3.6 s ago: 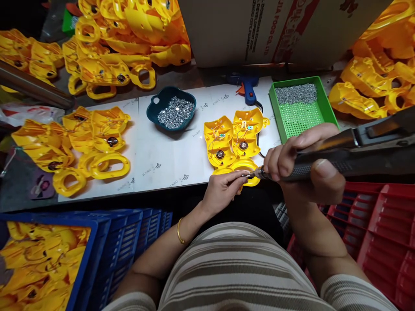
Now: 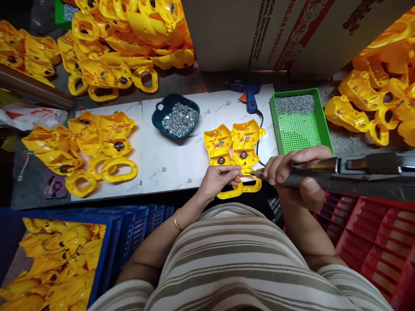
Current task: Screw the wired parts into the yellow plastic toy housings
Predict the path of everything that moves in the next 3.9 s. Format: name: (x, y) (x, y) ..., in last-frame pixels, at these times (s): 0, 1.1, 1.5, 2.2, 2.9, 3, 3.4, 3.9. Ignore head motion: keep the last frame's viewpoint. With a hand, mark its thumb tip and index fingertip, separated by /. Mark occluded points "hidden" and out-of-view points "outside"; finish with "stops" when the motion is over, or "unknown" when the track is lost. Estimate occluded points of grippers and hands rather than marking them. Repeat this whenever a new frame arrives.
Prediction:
grey electric screwdriver: (344, 175) (325, 164) (328, 151) (298, 140) (292, 141) (290, 141) (334, 150) (327, 160)
yellow wired toy housing: (246, 150) (246, 150) (244, 148) (244, 145) (236, 143) (244, 146) (239, 149) (239, 149)
left hand: (244, 173)/(242, 169) (242, 180)/(243, 185) (248, 186)/(244, 175) (251, 187)/(254, 174) (251, 179)/(253, 175) (251, 179)/(251, 179) (199, 132)/(199, 128) (190, 123)/(189, 125)
right hand: (303, 182)/(299, 165) (286, 179)/(278, 163) (287, 159)/(284, 144) (253, 151)/(252, 137) unknown

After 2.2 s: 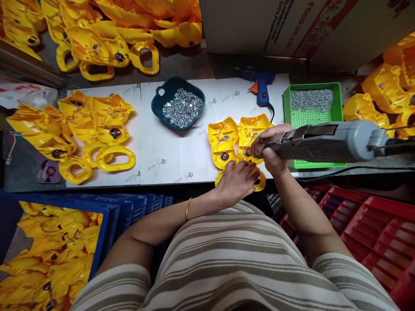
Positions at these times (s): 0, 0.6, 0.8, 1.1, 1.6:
grey electric screwdriver: (321, 143) (314, 145) (313, 145) (369, 162) (358, 172)
yellow wired toy housing: (252, 142) (243, 139) (251, 143) (249, 148) (249, 148)
left hand: (254, 186)/(258, 172) (255, 177)/(257, 173) (254, 178)/(254, 178) (203, 123)/(203, 119) (193, 113)/(192, 115)

